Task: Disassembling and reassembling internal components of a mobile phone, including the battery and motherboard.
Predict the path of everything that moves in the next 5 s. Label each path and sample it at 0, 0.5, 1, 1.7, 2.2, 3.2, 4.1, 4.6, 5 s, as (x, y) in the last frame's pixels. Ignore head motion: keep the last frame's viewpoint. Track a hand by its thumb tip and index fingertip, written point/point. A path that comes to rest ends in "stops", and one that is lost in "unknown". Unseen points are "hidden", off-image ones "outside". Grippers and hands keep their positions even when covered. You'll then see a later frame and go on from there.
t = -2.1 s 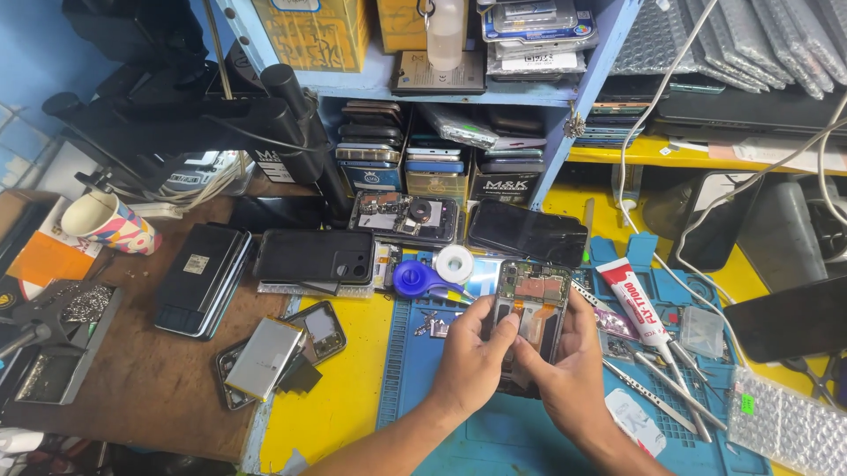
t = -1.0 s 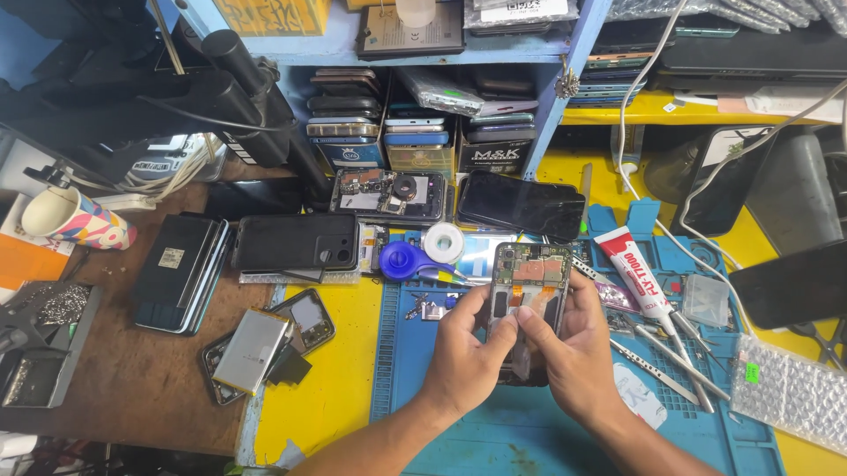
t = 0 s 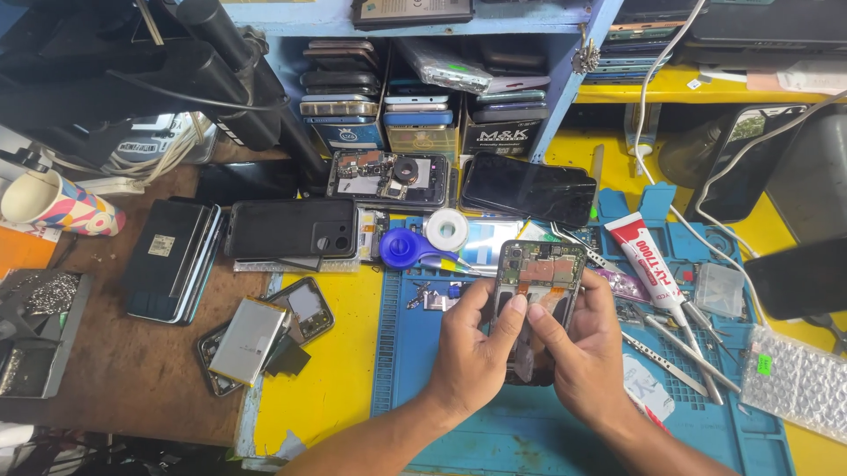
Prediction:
opened phone chassis with orange flex cables: (535, 309) (538, 308) (535, 306) (531, 304) (537, 299) (538, 303) (537, 307) (544, 323) (544, 344)
left hand: (518, 300)/(523, 290) (521, 309)/(517, 306) (525, 316)/(522, 310) (525, 315)/(527, 303) (527, 321)/(534, 297) (527, 322)/(530, 300) (528, 323)/(532, 308) (532, 333)/(541, 316) (536, 347)/(549, 327)
right hand: (535, 309)/(553, 271) (545, 302)/(561, 284) (536, 313)/(543, 307) (540, 317)/(536, 308) (547, 317)/(542, 310) (547, 317)/(543, 315) (547, 317)/(546, 314) (551, 334)/(600, 290) (560, 351)/(566, 313)

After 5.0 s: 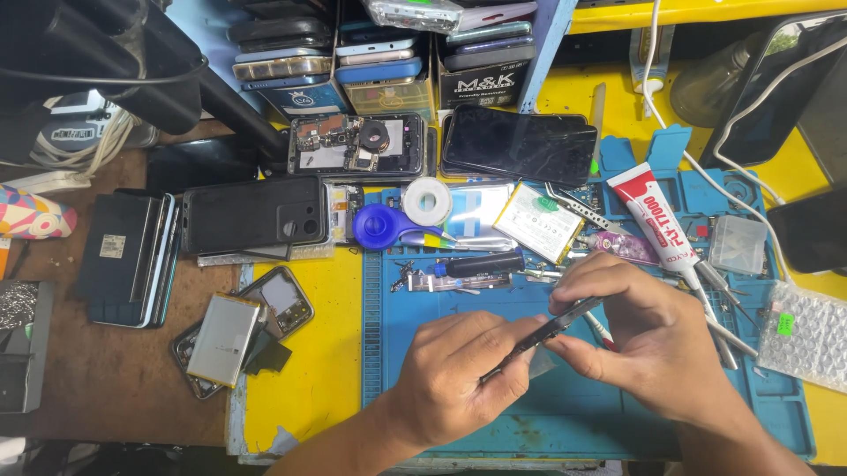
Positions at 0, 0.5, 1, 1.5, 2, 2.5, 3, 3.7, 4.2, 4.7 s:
opened phone chassis with orange flex cables: (536, 338) (539, 338) (534, 334) (537, 339) (539, 340) (541, 328) (532, 315) (537, 335) (531, 335) (531, 327)
left hand: (526, 343)/(541, 321) (528, 346)/(542, 321) (524, 342)/(536, 323) (529, 349)/(540, 324) (528, 351)/(542, 328) (523, 325)/(533, 310) (511, 312)/(522, 294) (523, 330)/(521, 327) (520, 329)/(524, 328) (511, 311)/(519, 306)
right hand: (555, 344)/(561, 301) (552, 342)/(563, 309) (547, 339)/(556, 302) (554, 352)/(561, 317) (547, 348)/(555, 322) (560, 343)/(586, 247) (512, 350)/(547, 315) (543, 327)/(551, 272) (536, 327)/(548, 273) (537, 327)/(552, 260)

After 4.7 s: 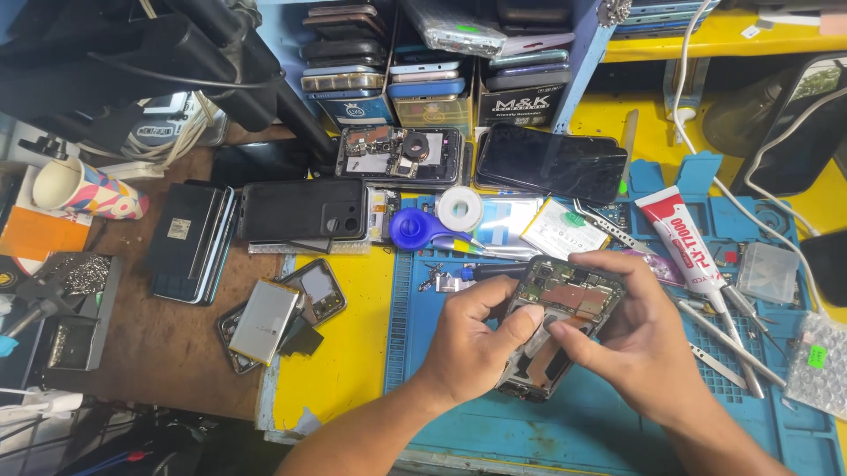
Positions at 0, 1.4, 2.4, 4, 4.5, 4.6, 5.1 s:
opened phone chassis with orange flex cables: (552, 327) (560, 317) (616, 281) (608, 296) (568, 342) (563, 344) (375, 444)
left hand: (534, 309)/(542, 307) (520, 298)/(530, 272) (571, 328)/(556, 265) (548, 305)/(543, 292) (527, 309)/(558, 296) (530, 308)/(561, 293) (339, 447)/outside
right hand: (558, 328)/(576, 266) (544, 315)/(560, 303) (609, 271)/(614, 267) (586, 292)/(598, 287) unknown

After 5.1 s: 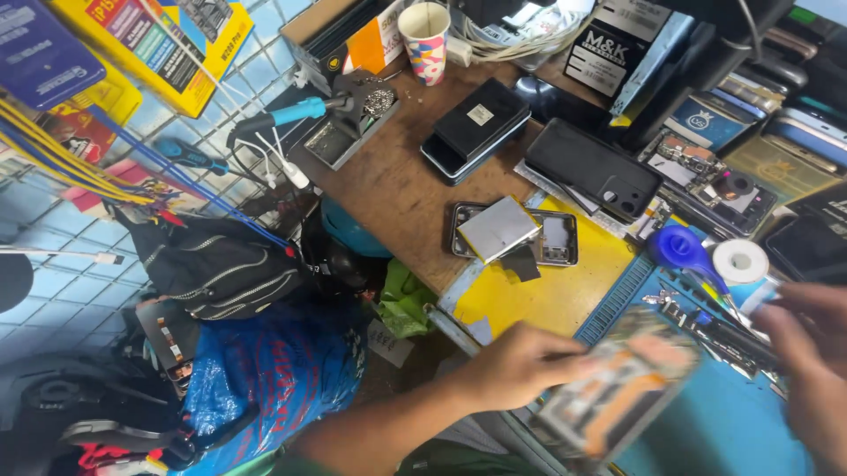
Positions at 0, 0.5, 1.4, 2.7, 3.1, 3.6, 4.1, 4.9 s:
opened phone chassis with orange flex cables: (619, 386) (465, 382) (592, 352) stops
silver phone battery with yellow edges: (499, 229) (489, 235) (814, 461) outside outside (744, 461) (738, 445) (732, 437)
left hand: (594, 367)/(550, 382) (443, 366)/(441, 394) (602, 335)/(598, 345) outside outside (741, 465)/(759, 416) outside/(706, 460) outside/(698, 451)
right hand: (762, 310)/(777, 293) (478, 265)/(492, 198) outside/(841, 443) outside outside outside outside outside/(723, 439)

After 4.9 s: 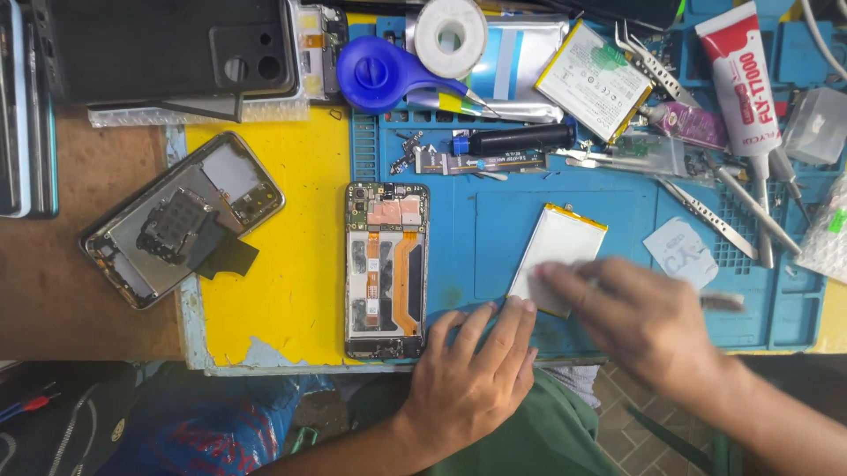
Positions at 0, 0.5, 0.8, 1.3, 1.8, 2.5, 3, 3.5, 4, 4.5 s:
silver phone battery with yellow edges: (557, 258) (561, 262) (557, 268) (562, 259) (562, 259) (567, 262) (567, 264) (561, 258) (561, 254) (582, 254)
red and white toothbrush: (648, 291) (646, 301) (678, 263) (660, 306) (667, 313) (723, 313) (728, 287) (761, 284) (719, 258) (740, 248)
left hand: (531, 347)/(531, 307) (534, 350)/(534, 313) (538, 355)/(535, 313) (535, 354)/(533, 315) (536, 351)/(534, 314) (543, 340)/(549, 302) (573, 322)/(550, 305) (528, 316)/(553, 267) (542, 298)/(524, 249) (516, 277)/(542, 268)
right hand: (576, 307)/(548, 272) (568, 302)/(545, 274) (588, 244)/(571, 220) (567, 307)/(542, 278) (572, 321)/(546, 290) (620, 312)/(605, 290) (620, 268)/(614, 247) (648, 262)/(647, 247) (603, 249)/(599, 229) (640, 243)/(647, 225)

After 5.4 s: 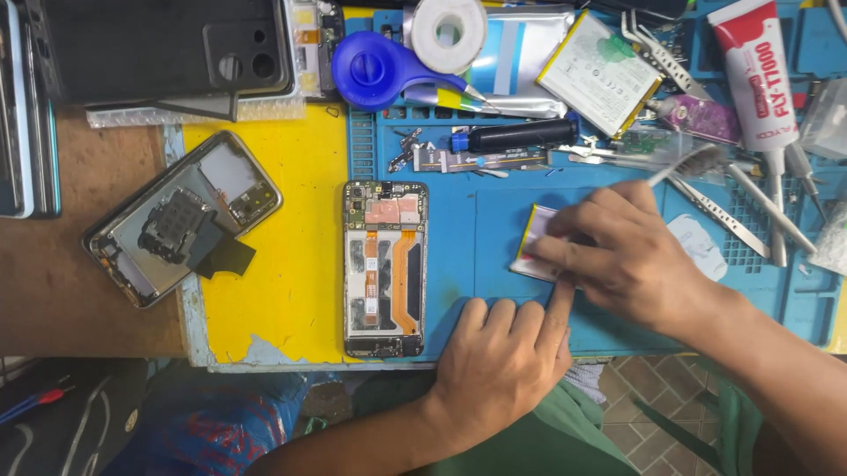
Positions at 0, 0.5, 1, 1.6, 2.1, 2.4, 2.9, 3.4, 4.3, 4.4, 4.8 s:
silver phone battery with yellow edges: (545, 245) (565, 251) (575, 254) (588, 270) (669, 270) (674, 321) (721, 447) (693, 364) outside outside outside
red and white toothbrush: (635, 201) (652, 256) (657, 207) (701, 236) (735, 264) (718, 248) stops
left hand: (556, 319)/(571, 281) (562, 324)/(569, 286) (567, 329)/(578, 284) (557, 299)/(603, 248) (648, 273)/(632, 253) (676, 344)/(670, 318) (697, 412)/(713, 415) (697, 405)/(684, 358) (633, 422)/(701, 462) (620, 415)/(690, 457) (572, 469)/outside
right hand: (547, 262)/(530, 242) (572, 266)/(567, 237) (579, 215)/(572, 196) (728, 270)/(715, 254) (723, 318)/(738, 280) (679, 328)/(650, 294) (736, 451)/(730, 430) (685, 371)/(675, 358) outside/(705, 463) outside/(694, 466) (729, 433)/(678, 341)

